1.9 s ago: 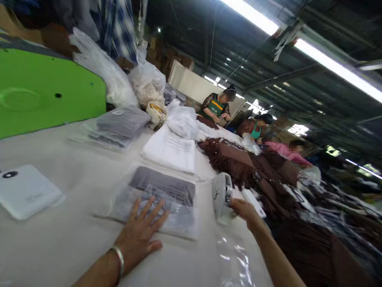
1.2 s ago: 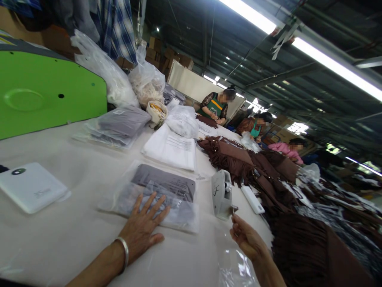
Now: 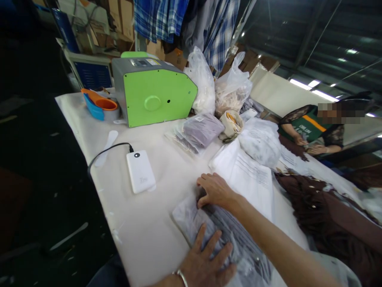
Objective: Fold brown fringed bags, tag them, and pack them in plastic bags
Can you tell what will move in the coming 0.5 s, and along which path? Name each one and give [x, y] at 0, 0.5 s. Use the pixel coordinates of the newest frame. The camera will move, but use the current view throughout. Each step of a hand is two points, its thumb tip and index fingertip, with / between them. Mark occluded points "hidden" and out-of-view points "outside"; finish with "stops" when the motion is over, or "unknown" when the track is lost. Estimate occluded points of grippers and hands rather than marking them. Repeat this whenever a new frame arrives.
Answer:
left hand: [224, 273]/[233, 266] [222, 285]/[238, 266]
right hand: [198, 206]/[199, 185] [185, 198]/[190, 179]

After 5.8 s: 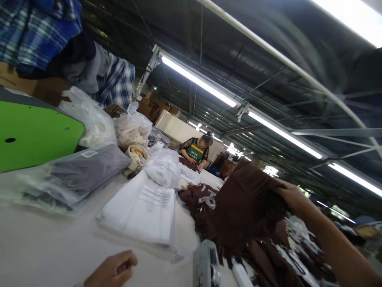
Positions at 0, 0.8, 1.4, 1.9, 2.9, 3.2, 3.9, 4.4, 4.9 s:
brown fringed bag: [246, 207] outside outside outside outside outside outside outside outside
left hand: [134, 273]/[138, 264] outside outside [59, 247]/[64, 236] unknown
right hand: [270, 188]/[264, 183] [212, 270]/[205, 244] outside outside unknown

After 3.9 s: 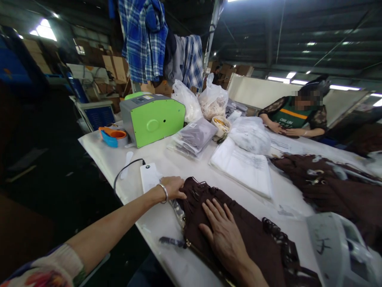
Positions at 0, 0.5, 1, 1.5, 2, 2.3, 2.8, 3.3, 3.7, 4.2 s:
brown fringed bag: [230, 233] [230, 247] [232, 243] [232, 241] [230, 237] [231, 231] [237, 215] [234, 213] [238, 210] [234, 214]
left hand: [186, 197]/[181, 190] [228, 227]/[222, 217] [203, 216]/[207, 196] [215, 254]/[221, 218] [215, 202]/[220, 206] [214, 203]/[222, 201] [215, 202]/[224, 203] [214, 204]/[224, 204] [219, 206]/[226, 207] [223, 206]/[228, 208]
right hand: [200, 225]/[202, 204] [242, 207]/[233, 202] [236, 215]/[230, 210] [227, 200]/[224, 196] [234, 202]/[229, 202] [229, 204]/[222, 198] [234, 181]/[229, 175] [218, 187]/[212, 188] [225, 172]/[220, 172] [215, 181]/[207, 182]

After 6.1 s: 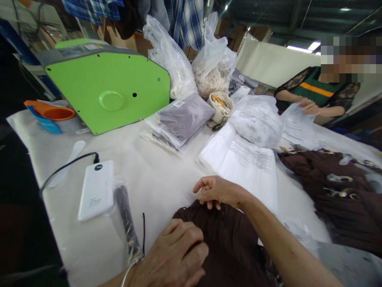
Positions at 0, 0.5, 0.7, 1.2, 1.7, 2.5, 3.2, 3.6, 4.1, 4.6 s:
brown fringed bag: [226, 254] [224, 244] [223, 247] [218, 278] [216, 268] [211, 279] [208, 278] outside outside outside
left hand: [205, 262]/[208, 249] [206, 268]/[212, 253] [207, 266]/[214, 256] [203, 271]/[199, 272] [205, 276]/[200, 276] [196, 249]/[197, 258] outside/[193, 281] outside outside outside
right hand: [199, 199]/[196, 192] [195, 185]/[193, 179] [208, 180]/[206, 175] [199, 214]/[204, 221] [198, 188]/[201, 188] [203, 209]/[204, 202] [219, 270]/[217, 261] [201, 238]/[203, 241] [212, 239]/[211, 241] outside/[192, 261]

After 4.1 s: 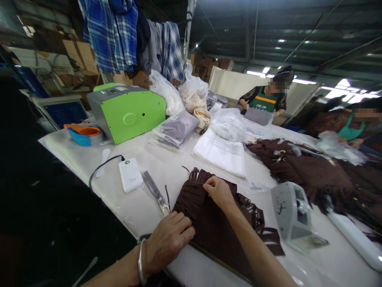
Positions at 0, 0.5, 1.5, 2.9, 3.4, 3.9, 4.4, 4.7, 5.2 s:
left hand: [193, 233]/[191, 239] [172, 212]/[181, 202] [195, 239]/[198, 205] [278, 236]/[289, 240] [237, 210]/[245, 218] [233, 216]/[237, 202] [222, 216]/[234, 203] [228, 254]/[226, 246] [225, 226]/[224, 230]
right hand: [207, 186]/[206, 188] [200, 206]/[197, 192] [202, 240]/[202, 250] outside/[294, 286] [267, 256]/[270, 252] [248, 224]/[249, 229] [253, 252]/[248, 251] [270, 241]/[266, 241] [270, 250]/[263, 248]

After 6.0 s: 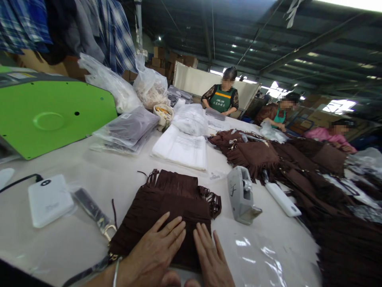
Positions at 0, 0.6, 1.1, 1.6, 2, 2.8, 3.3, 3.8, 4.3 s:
left hand: [180, 285]/[193, 232] [198, 264]/[199, 218] [197, 257]/[198, 219] [194, 212]/[196, 207] [209, 212]/[213, 204] [198, 181]/[199, 184] [191, 216]/[198, 203] [183, 205]/[193, 195] [198, 199]/[202, 197]
right hand: [191, 272]/[196, 234] [217, 198]/[217, 197] [220, 188]/[223, 191] [212, 213]/[212, 205] [227, 200]/[227, 199] [199, 202]/[199, 201] [223, 214]/[222, 208] [208, 201]/[207, 202] [202, 198]/[202, 200]

